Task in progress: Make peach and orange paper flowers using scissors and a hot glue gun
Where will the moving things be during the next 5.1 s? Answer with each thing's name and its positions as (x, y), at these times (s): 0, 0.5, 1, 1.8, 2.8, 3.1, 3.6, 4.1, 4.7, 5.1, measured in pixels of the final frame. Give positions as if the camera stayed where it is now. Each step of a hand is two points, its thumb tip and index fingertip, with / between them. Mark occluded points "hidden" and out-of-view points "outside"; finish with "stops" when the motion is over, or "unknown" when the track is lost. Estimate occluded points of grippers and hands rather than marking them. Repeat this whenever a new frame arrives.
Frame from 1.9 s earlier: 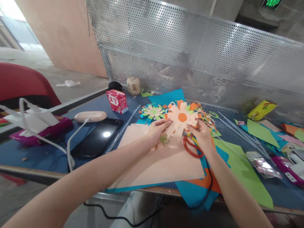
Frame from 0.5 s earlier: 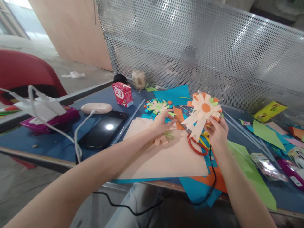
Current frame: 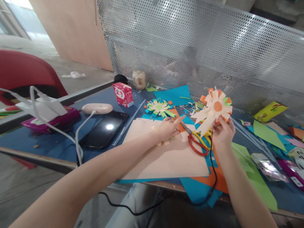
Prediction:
peach paper flower with orange center and ribbon tails: (217, 108) (220, 108) (211, 109) (176, 133) stops
orange paper rectangle: (176, 115) (175, 113) (175, 109) (174, 103) (192, 114) (184, 115) (173, 116) (170, 103) (167, 103) (166, 102)
red-handled scissors: (196, 142) (196, 142) (196, 142) (196, 142) (196, 142) (196, 142) (196, 142) (195, 144) (195, 142) (197, 133)
yellow hot glue gun: (204, 136) (204, 136) (204, 136) (204, 136) (204, 136) (204, 136) (199, 131) (204, 125) stops
left hand: (178, 131)/(184, 118) (179, 130)/(187, 123) (169, 107)/(172, 102) (170, 106)/(164, 97) (181, 137)/(180, 127) (164, 101)/(173, 102) (172, 114)/(175, 115) (167, 107)/(168, 107) (170, 107)/(166, 106) (168, 105)/(165, 106)
right hand: (218, 117)/(222, 117) (222, 117)/(225, 117) (216, 117)/(219, 117) (193, 125)/(197, 116) (198, 121)/(198, 121) (195, 124)/(190, 124) (191, 131)/(192, 123) (194, 140)/(197, 136) (194, 139)/(199, 133) (195, 129)/(205, 126)

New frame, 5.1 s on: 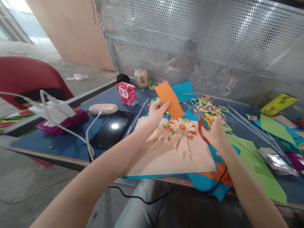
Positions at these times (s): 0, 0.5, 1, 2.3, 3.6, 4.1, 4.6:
orange paper rectangle: (170, 99) (176, 104) (176, 104) (177, 106) (179, 109) (181, 112) (181, 112)
left hand: (172, 102)/(169, 103) (178, 105)/(172, 101) (178, 107)/(173, 102) (180, 110)/(175, 105) (180, 111)/(178, 108) (183, 113)/(181, 111) (184, 115)/(181, 112)
right hand: (200, 125)/(210, 122) (192, 131)/(200, 126) (190, 134)/(197, 128) (190, 132)/(196, 127) (189, 131)/(196, 126) (188, 130)/(196, 126) (188, 129)/(197, 125)

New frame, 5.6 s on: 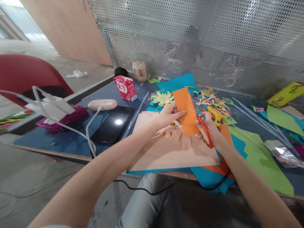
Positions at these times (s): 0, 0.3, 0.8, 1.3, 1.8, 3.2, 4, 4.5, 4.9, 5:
orange paper rectangle: (187, 111) (188, 113) (188, 115) (188, 114) (188, 115) (155, 87) (152, 87) (155, 88) stops
red-handled scissors: (201, 120) (202, 120) (201, 119) (201, 118) (201, 118) (192, 120) (188, 111) (189, 109) (189, 107) (188, 110)
left hand: (190, 113)/(188, 108) (189, 114)/(189, 110) (190, 116)/(189, 112) (189, 116)/(189, 111) (190, 117)/(190, 113) (154, 89)/(154, 90) (149, 88)/(150, 90) (153, 87)/(155, 90) (154, 89)/(156, 90) (155, 89)/(156, 90)
right hand: (192, 121)/(200, 119) (193, 121)/(200, 118) (192, 120)/(201, 118) (196, 116)/(200, 118) (200, 113)/(200, 119) (189, 123)/(197, 117) (183, 109)/(190, 104) stops

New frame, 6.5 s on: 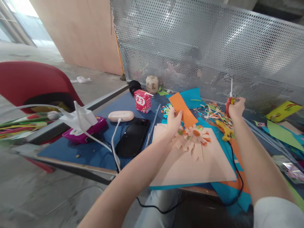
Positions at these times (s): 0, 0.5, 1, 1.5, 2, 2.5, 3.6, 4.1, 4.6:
orange paper rectangle: (183, 109) (188, 112) (184, 107) (180, 101) (182, 104) (182, 104) stops
red-handled scissors: (230, 101) (236, 109) (218, 124) (216, 134) stops
left hand: (180, 110)/(181, 109) (186, 115)/(187, 112) (188, 115)/(185, 109) (187, 111)/(180, 104) (188, 113)/(182, 106) (189, 113)/(183, 106) (189, 114)/(183, 107) stops
right hand: (228, 102)/(236, 99) (235, 111)/(243, 107) (213, 125)/(218, 121) (209, 137)/(214, 132) stops

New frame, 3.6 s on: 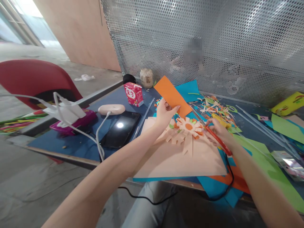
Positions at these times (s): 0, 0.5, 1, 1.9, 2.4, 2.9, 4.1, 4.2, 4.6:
orange paper rectangle: (173, 96) (173, 97) (174, 97) (176, 100) (178, 101) (170, 94) (173, 95) stops
left hand: (179, 106)/(173, 99) (180, 106)/(174, 99) (181, 108)/(175, 100) (182, 110)/(176, 101) (184, 110)/(179, 103) (178, 103)/(173, 102) (182, 105)/(177, 103) stops
right hand: (200, 131)/(206, 127) (201, 131)/(208, 127) (201, 129)/(207, 127) (199, 130)/(206, 128) (203, 125)/(209, 123) (200, 132)/(206, 126) stops

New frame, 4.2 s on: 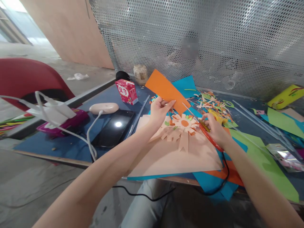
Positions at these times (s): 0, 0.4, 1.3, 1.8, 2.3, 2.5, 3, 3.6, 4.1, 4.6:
orange paper rectangle: (167, 91) (167, 91) (168, 92) (169, 93) (171, 94) (171, 95) (173, 96) (174, 97) (175, 98) (171, 91)
left hand: (176, 101)/(172, 99) (176, 102)/(171, 99) (175, 103)/(172, 100) (177, 104)/(174, 101) (179, 104)/(176, 101) (180, 105)/(177, 102) (181, 106)/(177, 105) (182, 107)/(178, 105) (183, 108)/(180, 105) (173, 101)/(173, 100)

